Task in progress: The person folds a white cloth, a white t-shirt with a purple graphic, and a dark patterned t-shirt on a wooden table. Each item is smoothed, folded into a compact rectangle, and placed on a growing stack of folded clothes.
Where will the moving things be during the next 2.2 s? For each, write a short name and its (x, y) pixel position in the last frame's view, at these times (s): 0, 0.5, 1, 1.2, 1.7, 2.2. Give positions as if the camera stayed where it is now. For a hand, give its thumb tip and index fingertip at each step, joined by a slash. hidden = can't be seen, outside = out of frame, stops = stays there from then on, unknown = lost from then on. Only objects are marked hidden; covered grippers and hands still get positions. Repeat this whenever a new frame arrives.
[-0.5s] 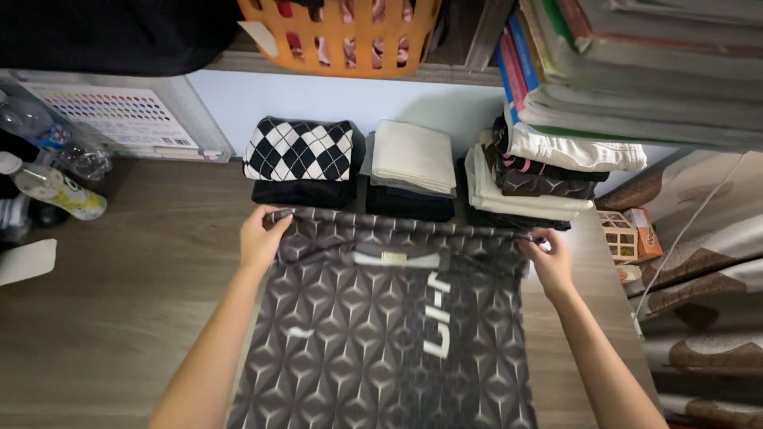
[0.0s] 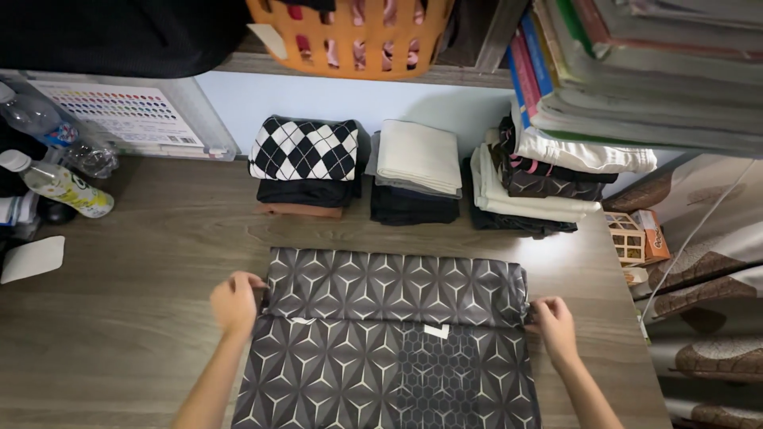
dark patterned t-shirt: (391, 340) (394, 338) (397, 339) (395, 330) (410, 307) (412, 299)
left hand: (241, 276)/(263, 283) (291, 263)/(277, 262) (290, 262)/(277, 251) (285, 248)/(275, 238) (287, 261)/(290, 278) (303, 251)/(283, 245)
right hand: (536, 303)/(534, 306) (503, 294)/(500, 295) (513, 278)/(513, 264) (518, 261)/(521, 252) (544, 299)/(547, 290) (533, 253)/(540, 240)

